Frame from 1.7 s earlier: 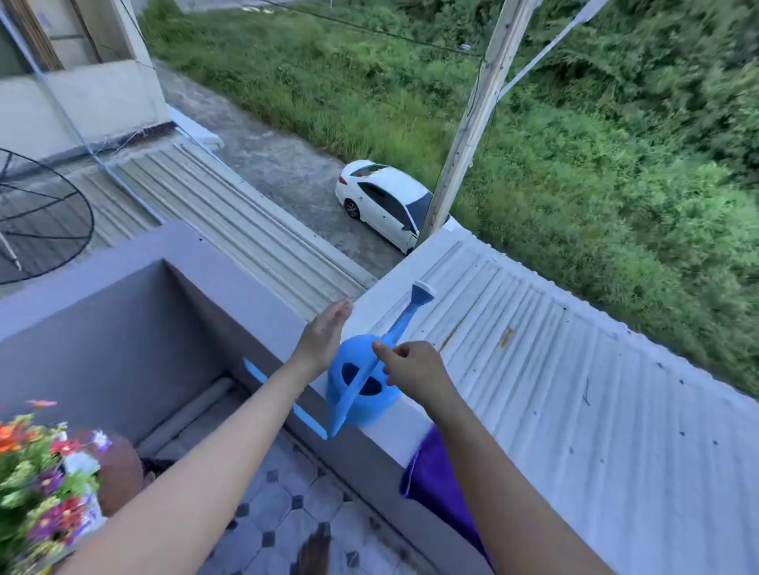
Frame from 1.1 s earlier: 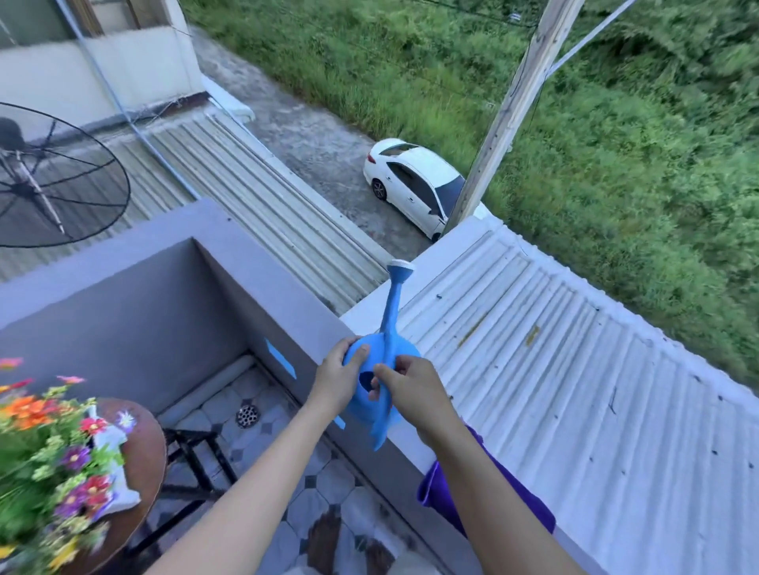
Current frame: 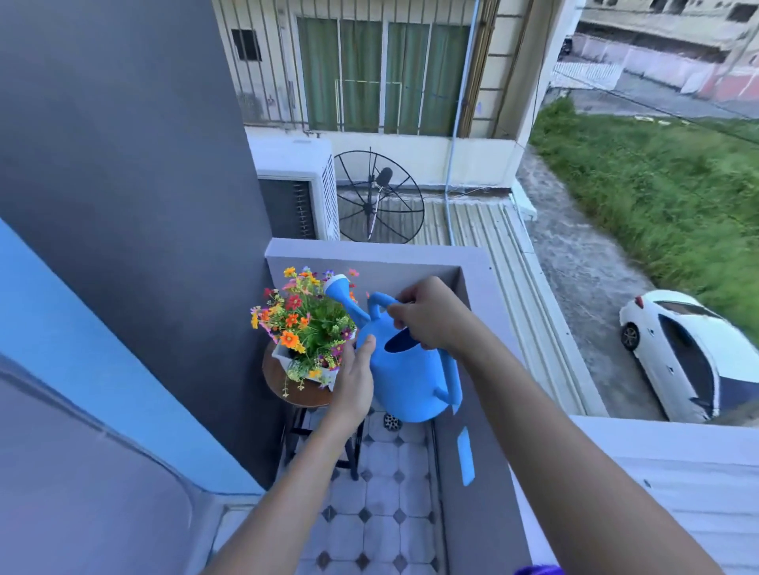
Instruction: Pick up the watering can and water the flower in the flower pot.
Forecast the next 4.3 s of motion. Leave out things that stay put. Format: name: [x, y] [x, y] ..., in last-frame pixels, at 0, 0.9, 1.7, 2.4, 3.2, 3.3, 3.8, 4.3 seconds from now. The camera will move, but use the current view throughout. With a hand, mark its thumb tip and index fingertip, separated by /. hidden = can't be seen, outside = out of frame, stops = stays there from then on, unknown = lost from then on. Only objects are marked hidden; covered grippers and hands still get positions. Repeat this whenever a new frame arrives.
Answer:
blue watering can: [407, 370] [343, 334] [364, 332] [364, 308] [311, 314] [315, 327] [361, 382] [398, 392]
left hand: [368, 336]/[373, 335] [308, 300]/[325, 303] [328, 294]/[344, 301] [327, 271]/[341, 280] [274, 288]/[287, 289] [276, 296]/[293, 299] [323, 348]/[330, 344] [359, 352]/[369, 347]
right hand: [399, 308]/[402, 327] [327, 269]/[333, 284] [348, 265]/[353, 281] [345, 244]/[351, 259] [293, 256]/[293, 267] [294, 265]/[294, 277] [338, 315]/[342, 326] [382, 318]/[386, 336]

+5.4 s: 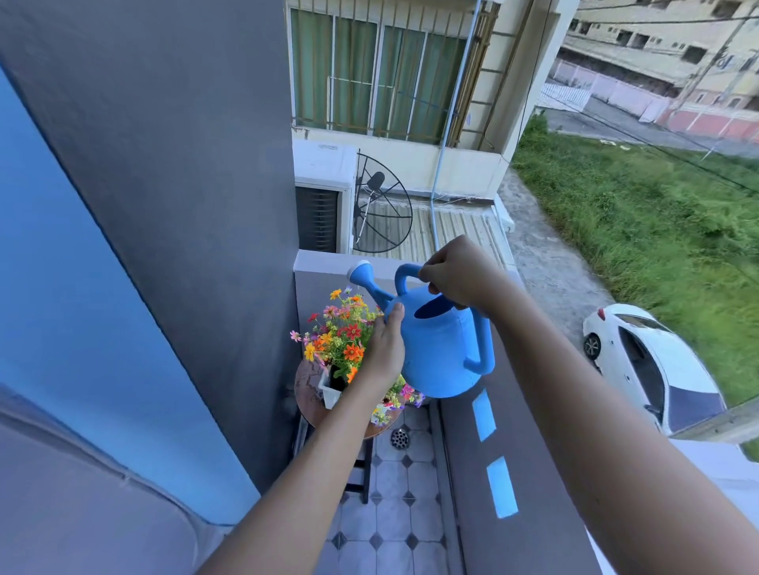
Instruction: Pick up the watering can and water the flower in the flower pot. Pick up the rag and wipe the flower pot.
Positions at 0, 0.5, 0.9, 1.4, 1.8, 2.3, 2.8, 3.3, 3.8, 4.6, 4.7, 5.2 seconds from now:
blue watering can: [439, 345] [455, 349] [476, 379] [462, 409] [476, 430] [479, 434] [551, 451] [654, 510] [643, 508] [650, 518] stops
left hand: [399, 302]/[406, 309] [428, 302]/[430, 314] [442, 333]/[451, 340] [417, 374]/[425, 375] [434, 385]/[441, 392] [479, 398]/[470, 389] [565, 419]/[555, 416] [650, 493]/[642, 477] [636, 487]/[631, 470] [751, 522]/[738, 509] outside outside
right hand: [428, 273]/[433, 288] [460, 279]/[462, 294] [476, 306]/[477, 322] [450, 339]/[451, 348] [476, 356]/[482, 375] [507, 381]/[509, 404] [619, 440]/[603, 449] [705, 511]/[687, 501] [687, 511]/[676, 504] outside outside outside

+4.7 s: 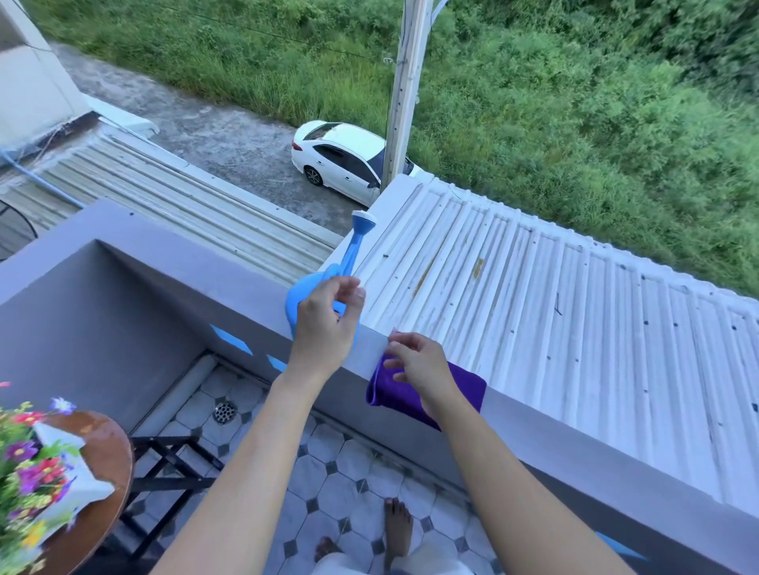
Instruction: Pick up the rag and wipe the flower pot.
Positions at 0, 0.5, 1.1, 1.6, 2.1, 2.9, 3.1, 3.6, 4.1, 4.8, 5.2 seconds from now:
white pot of colorful flowers: [33, 480] [33, 480] [33, 480] [33, 480] [33, 480] [33, 480] [28, 486] [20, 502] outside outside outside
purple rag: [427, 391] [439, 384] [444, 386] [442, 379] [315, 419] [154, 482] [146, 475] [141, 460] [113, 427] outside outside
left hand: [359, 288]/[358, 284] [417, 379]/[391, 360] [418, 371]/[410, 374] [424, 355]/[432, 361] [271, 391]/[277, 401] [81, 502]/[108, 499] [73, 501]/[106, 487] [75, 490]/[92, 482] [25, 520]/[28, 505] outside outside
right hand: [395, 346]/[388, 344] [478, 411]/[472, 398] [480, 407]/[482, 395] [463, 393]/[442, 351] [332, 419]/[304, 403] [164, 468]/[153, 457] [159, 463]/[144, 455] [149, 448]/[140, 432] [128, 412]/[117, 398] outside [6, 484]/outside

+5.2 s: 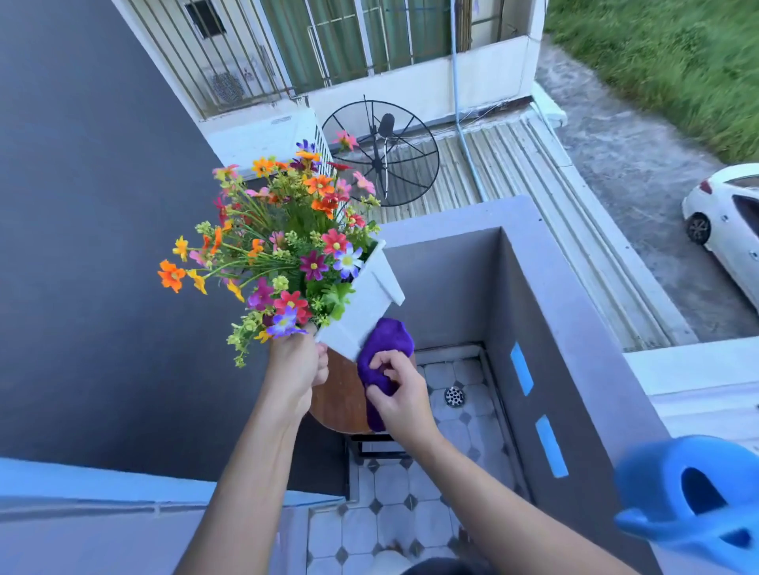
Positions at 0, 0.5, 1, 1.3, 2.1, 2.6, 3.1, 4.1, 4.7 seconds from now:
white pot of colorful flowers: [311, 263] [313, 270] [319, 280] [326, 278] [312, 275] [328, 275] [323, 279] [326, 256] [349, 277]
purple rag: [384, 350] [387, 310] [412, 327] [383, 333] [385, 320] [381, 339] [426, 304] [383, 316] [444, 289]
left hand: [310, 341]/[306, 338] [324, 342]/[319, 349] [328, 350]/[319, 354] [331, 345]/[328, 354] [329, 346]/[327, 350] [328, 348]/[329, 353] [332, 350]/[324, 355] [329, 329]/[329, 332] [336, 342]/[329, 344]
right hand: [375, 391]/[370, 372] [373, 338]/[372, 318] [391, 355]/[392, 337] [362, 369]/[360, 350] [371, 360]/[370, 340] [367, 374]/[364, 353] [413, 310]/[417, 296] [372, 361]/[364, 338] [450, 266]/[452, 251]

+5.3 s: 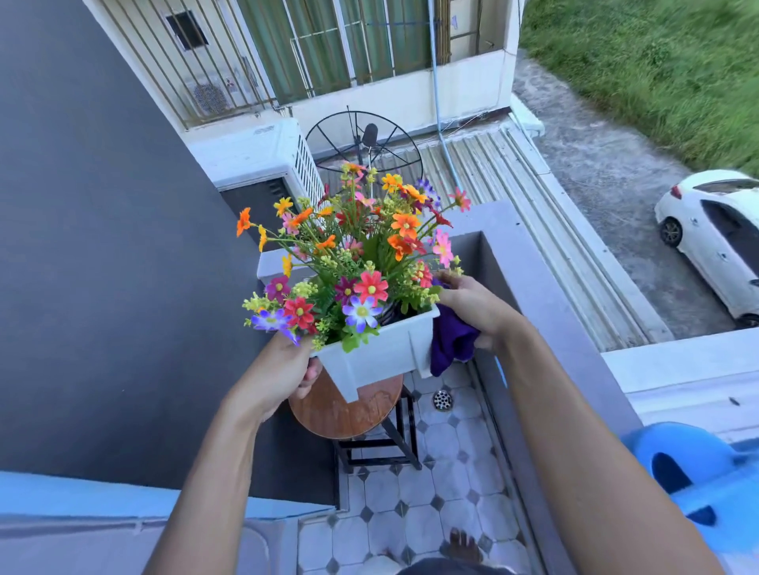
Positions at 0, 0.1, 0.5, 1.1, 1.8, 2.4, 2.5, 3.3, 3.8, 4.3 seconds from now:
white pot of colorful flowers: [361, 294] [359, 297] [359, 299] [324, 292] [301, 266] [295, 271] [304, 268] [324, 273] [307, 263] [294, 269]
purple rag: [451, 339] [449, 344] [417, 367] [381, 372] [364, 333] [373, 318] [388, 302] [401, 304] [372, 350] [358, 331]
left hand: [312, 338]/[308, 352] [307, 341]/[304, 356] [318, 333]/[322, 346] [343, 348]/[353, 368] [307, 329]/[316, 335] [308, 336]/[314, 342] [310, 336]/[317, 343] [318, 337]/[327, 348] [292, 329]/[294, 336] [300, 337]/[305, 344]
right hand: [426, 303]/[421, 294] [421, 310]/[423, 303] [399, 322]/[411, 327] [371, 333]/[387, 314] [346, 349]/[369, 323] [359, 325]/[364, 308] [373, 306]/[380, 289] [396, 296]/[404, 282] [353, 374]/[355, 358] [342, 368]/[338, 346]

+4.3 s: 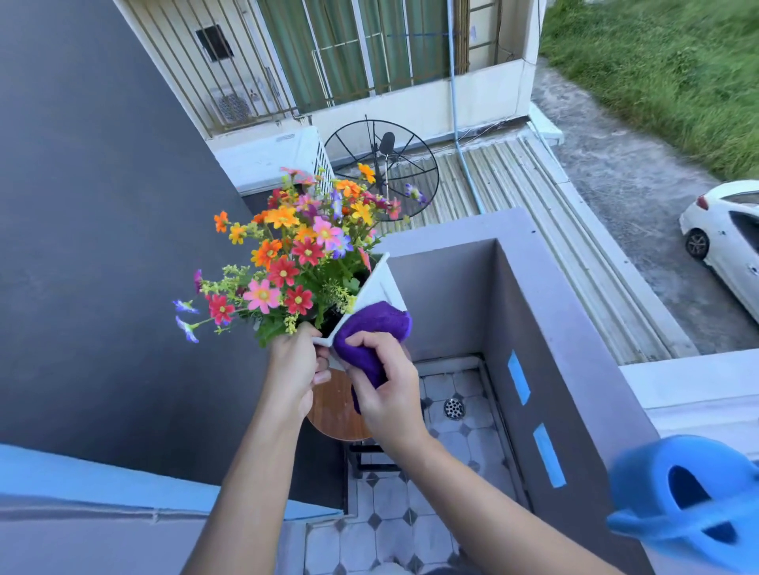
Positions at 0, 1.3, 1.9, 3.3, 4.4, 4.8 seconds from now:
white pot of colorful flowers: [311, 270] [332, 270] [327, 248] [360, 290] [344, 292] [323, 296]
purple rag: [371, 332] [429, 299] [388, 337] [451, 339] [402, 372] [384, 362]
left hand: [314, 336]/[319, 342] [330, 337]/[334, 346] [312, 313]/[314, 319] [316, 328]/[304, 351] [355, 336]/[345, 356] [336, 352]/[343, 359]
right hand: [355, 367]/[351, 346] [422, 298]/[426, 282] [372, 353]/[371, 338] [412, 299]/[416, 292] [388, 329]/[396, 325] [362, 335]/[377, 321]

